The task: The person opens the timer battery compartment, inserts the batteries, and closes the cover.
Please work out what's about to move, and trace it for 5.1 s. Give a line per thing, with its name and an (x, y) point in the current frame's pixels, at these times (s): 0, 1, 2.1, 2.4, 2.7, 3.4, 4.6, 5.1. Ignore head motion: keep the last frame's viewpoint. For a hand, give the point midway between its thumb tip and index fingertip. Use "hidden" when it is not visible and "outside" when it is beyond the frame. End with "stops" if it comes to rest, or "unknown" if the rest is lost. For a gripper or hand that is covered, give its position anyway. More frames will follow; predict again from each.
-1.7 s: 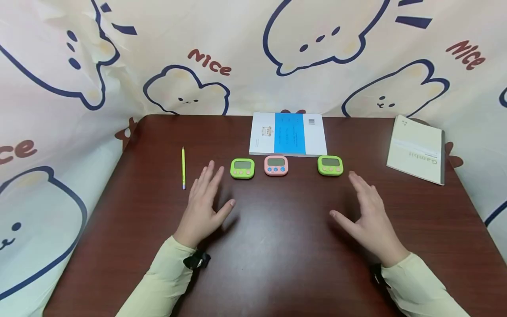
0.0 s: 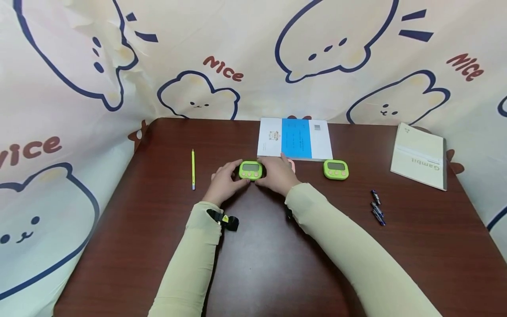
green digital timer: (250, 170) (278, 174) (302, 181) (298, 183) (294, 187) (290, 188) (294, 185) (293, 182)
left hand: (240, 169) (266, 175) (291, 187) (289, 183) (291, 187) (286, 186) (280, 184) (272, 179)
right hand: (250, 171) (279, 176) (296, 183) (290, 186) (285, 190) (284, 191) (297, 188) (302, 184)

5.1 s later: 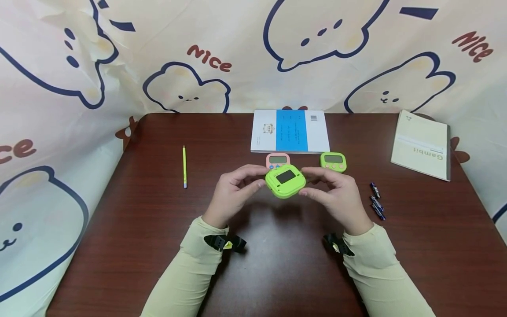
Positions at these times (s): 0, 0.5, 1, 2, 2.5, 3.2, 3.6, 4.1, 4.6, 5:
green digital timer: (285, 180) (283, 181) (284, 184) (283, 180) (284, 184) (281, 182) (278, 187) (282, 198) stops
green battery cover: hidden hidden hidden hidden (284, 173) (281, 172) (278, 177) (282, 186) stops
left hand: (262, 177) (263, 179) (268, 184) (259, 179) (267, 183) (268, 173) (268, 176) (273, 185) stops
right hand: (296, 182) (293, 181) (287, 185) (296, 182) (289, 186) (286, 184) (280, 186) stops

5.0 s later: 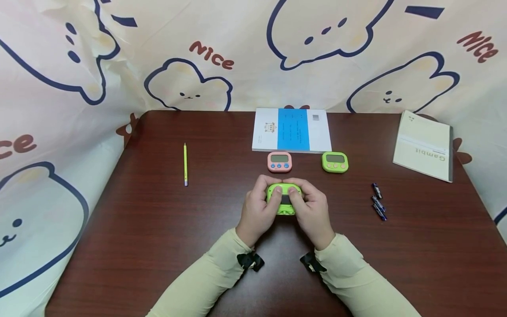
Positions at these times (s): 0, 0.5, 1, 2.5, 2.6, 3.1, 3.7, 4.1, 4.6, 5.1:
green battery cover: (284, 187) (285, 187) (284, 188) (288, 182) (290, 180) (296, 175) (311, 176) (313, 180) (315, 184) (313, 191)
left hand: (276, 184) (276, 183) (276, 187) (289, 195) (288, 196) (287, 197) (284, 194) stops
right hand: (281, 184) (282, 183) (279, 187) (292, 182) (294, 181) (300, 178) (317, 173) (317, 177) (317, 184) (318, 187)

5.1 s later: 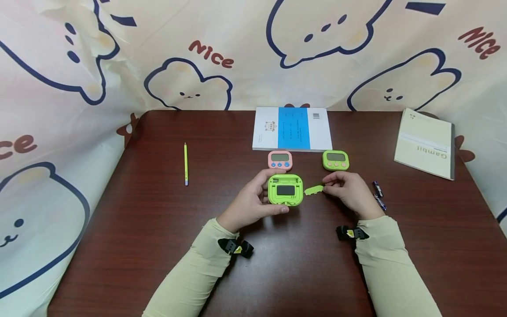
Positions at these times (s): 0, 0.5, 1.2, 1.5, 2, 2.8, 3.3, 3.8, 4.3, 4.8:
black and blue battery: (379, 188) (379, 188) (379, 188) (379, 187) (378, 185) (354, 175) (315, 178) (290, 181) stops
right hand: (319, 186) (317, 190) (320, 185) (346, 180) (371, 185) (355, 177) (318, 179) (298, 178) stops

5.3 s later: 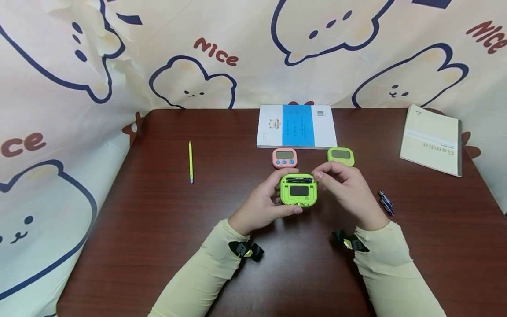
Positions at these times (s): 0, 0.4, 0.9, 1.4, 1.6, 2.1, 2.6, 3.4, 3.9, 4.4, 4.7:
green battery cover: (321, 185) (321, 185) (319, 184) (320, 189) (318, 185) (316, 170) (305, 179) (300, 183) (300, 181) (297, 176) (297, 178)
right hand: (310, 174) (318, 177) (319, 183) (315, 190) (318, 188) (319, 170) (309, 177) (300, 181) (300, 181) (292, 189) (293, 191)

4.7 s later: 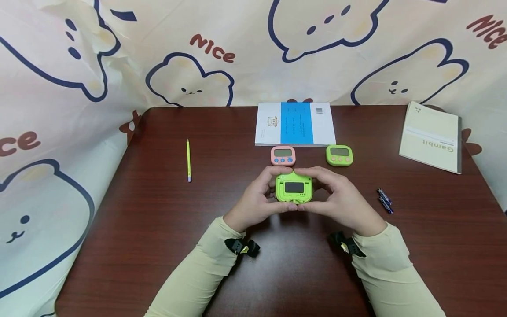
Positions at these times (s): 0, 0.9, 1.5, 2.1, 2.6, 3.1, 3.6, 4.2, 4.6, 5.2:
green digital timer: (294, 188) (297, 182) (297, 181) (295, 181) (296, 176) (298, 176) (294, 177) (270, 165) (242, 156) (235, 152)
left hand: (289, 189) (285, 183) (284, 183) (282, 181) (282, 185) (282, 177) (281, 178) (258, 165) (231, 158) (224, 155)
right hand: (291, 189) (297, 183) (297, 180) (298, 181) (301, 179) (303, 174) (299, 172) (272, 163) (244, 154) (236, 154)

